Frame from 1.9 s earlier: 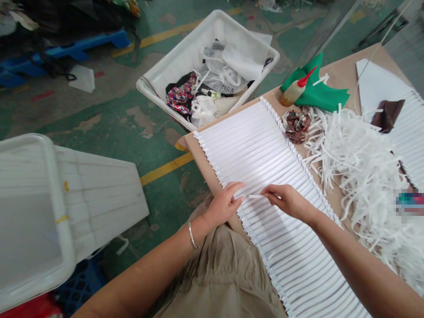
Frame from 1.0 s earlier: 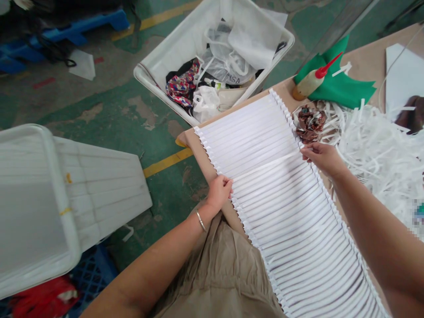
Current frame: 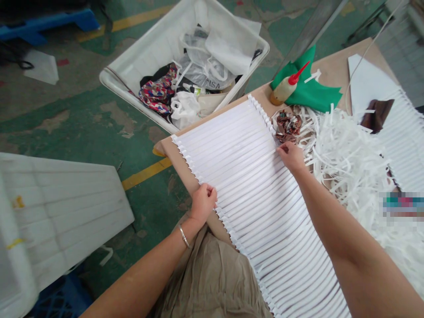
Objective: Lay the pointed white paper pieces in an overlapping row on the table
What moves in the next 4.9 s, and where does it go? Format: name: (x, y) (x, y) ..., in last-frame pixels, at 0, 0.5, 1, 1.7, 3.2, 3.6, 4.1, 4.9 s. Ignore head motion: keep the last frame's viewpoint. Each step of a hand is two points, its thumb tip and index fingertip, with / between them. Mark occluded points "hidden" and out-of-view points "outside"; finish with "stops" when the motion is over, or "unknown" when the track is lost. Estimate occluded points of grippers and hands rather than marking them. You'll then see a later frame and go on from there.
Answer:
narrow white strip: hidden hidden (311, 165) (273, 206) (246, 169) (246, 165) (245, 164) (245, 170)
left hand: (216, 190)/(215, 194) (209, 194)/(207, 191) (219, 206)/(220, 202) (240, 215)/(237, 221) (207, 188)/(209, 190) (208, 187)/(209, 189) (209, 185)/(210, 189) (214, 191)/(214, 187)
right hand: (278, 149)/(280, 150) (294, 153)/(292, 151) (302, 175)/(300, 174) (261, 211)/(258, 212) (279, 154)/(281, 155) (279, 148)/(280, 150) (276, 145)/(277, 146) (272, 164)/(271, 165)

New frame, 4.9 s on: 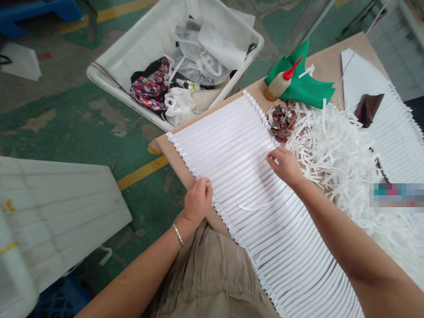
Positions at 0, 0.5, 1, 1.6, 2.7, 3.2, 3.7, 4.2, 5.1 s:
narrow white strip: (269, 203) (264, 208) (241, 179) (241, 156) (237, 154) hidden hidden hidden hidden
narrow white strip: hidden hidden hidden hidden hidden hidden (243, 203) (223, 193) (234, 153)
left hand: (211, 187)/(212, 184) (234, 210)/(234, 213) (200, 194)/(202, 197) (202, 177)/(203, 182) (201, 176)/(199, 180) (218, 211)/(219, 209) (225, 215)/(225, 218) (193, 195)/(192, 201) (197, 172)/(198, 176)
right hand: (267, 160)/(267, 161) (253, 213)/(252, 214) (278, 173)/(279, 175) (272, 138)/(275, 140) (269, 135)/(271, 134) (264, 217)/(251, 214) (234, 210)/(231, 211) (207, 195)/(208, 198) (267, 136)/(269, 137)

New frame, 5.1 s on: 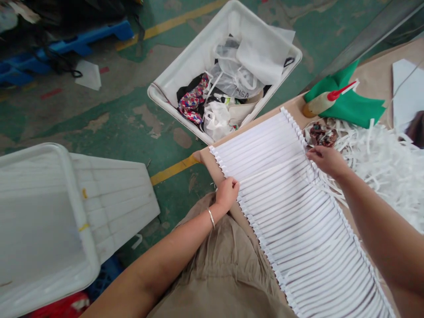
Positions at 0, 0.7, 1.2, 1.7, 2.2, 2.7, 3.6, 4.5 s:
narrow white strip: hidden hidden hidden hidden (287, 198) (260, 187) (270, 160) (269, 159)
left hand: (237, 184)/(238, 187) (238, 182)/(237, 186) (238, 181)/(237, 185) (230, 185)/(231, 183) (264, 200)/(268, 198) (228, 188)/(230, 191) (235, 177)/(235, 181) (235, 177)/(233, 181)
right hand: (307, 155)/(309, 156) (305, 148)/(307, 149) (301, 147)/(304, 149) (303, 166)/(306, 168) (270, 204)/(269, 204) (289, 188)/(289, 191) (305, 145)/(306, 147) (303, 142)/(305, 142)

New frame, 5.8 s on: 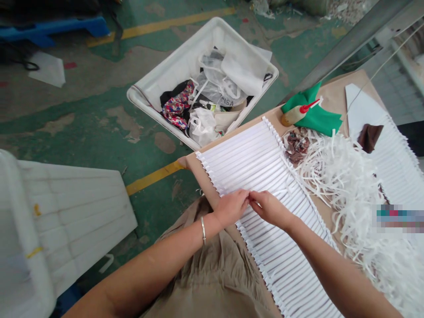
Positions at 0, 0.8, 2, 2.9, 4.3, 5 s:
narrow white strip: (270, 194) (253, 165) (248, 161) hidden hidden hidden
narrow white strip: hidden hidden hidden (257, 186) (248, 157) (247, 157)
left hand: (246, 201)/(249, 200) (219, 180)/(220, 183) (220, 177)/(219, 181) (247, 189)/(253, 183) (218, 172)/(218, 177) (218, 172)/(218, 177)
right hand: (251, 203)/(250, 205) (282, 152)/(285, 154) (275, 146)/(277, 147) (255, 191)/(257, 192) (276, 142)/(278, 144) (274, 142)/(276, 143)

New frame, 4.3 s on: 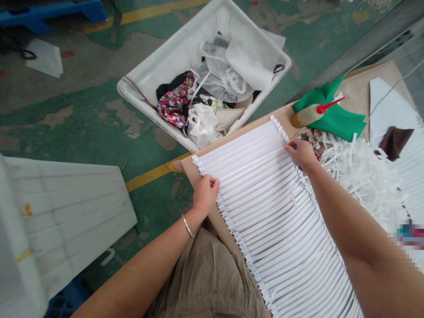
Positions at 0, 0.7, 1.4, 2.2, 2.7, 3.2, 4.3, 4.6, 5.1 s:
narrow white strip: hidden hidden (294, 197) (249, 184) (252, 162) (249, 158) (246, 158) hidden hidden
left hand: (218, 181)/(217, 186) (218, 181)/(217, 187) (218, 188)/(218, 188) (209, 195)/(210, 198) (211, 178)/(212, 182) (211, 177)/(211, 182) (212, 176)/(211, 180) (204, 178)/(203, 178) (219, 198)/(222, 195)
right hand: (286, 147)/(288, 149) (283, 147)/(286, 148) (295, 199)/(300, 203) (285, 180)/(291, 184) (287, 149)/(292, 152) (284, 143)/(287, 145) (279, 142)/(281, 142) (300, 152)/(302, 153) (312, 190)/(311, 189)

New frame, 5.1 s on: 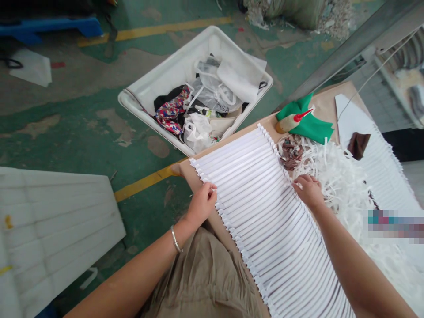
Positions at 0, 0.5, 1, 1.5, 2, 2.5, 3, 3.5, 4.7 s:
narrow white strip: (299, 185) (248, 193) (237, 169) (239, 154) (237, 155) (236, 154) hidden hidden hidden
narrow white strip: hidden hidden hidden hidden hidden hidden hidden (268, 180) (236, 179)
left hand: (216, 193)/(218, 191) (233, 196)/(234, 203) (202, 178)/(202, 184) (205, 172)/(205, 175) (205, 171)/(206, 175) (206, 170)/(206, 174) (200, 177)/(199, 177) (225, 186)/(227, 188) (216, 181)/(217, 187)
right hand: (295, 185)/(295, 184) (235, 199)/(237, 203) (267, 161)/(271, 163) (267, 142)/(270, 143) (264, 141)/(266, 142) (263, 140)/(265, 142) (286, 163)/(285, 162) (264, 183)/(264, 184) (226, 181)/(225, 185)

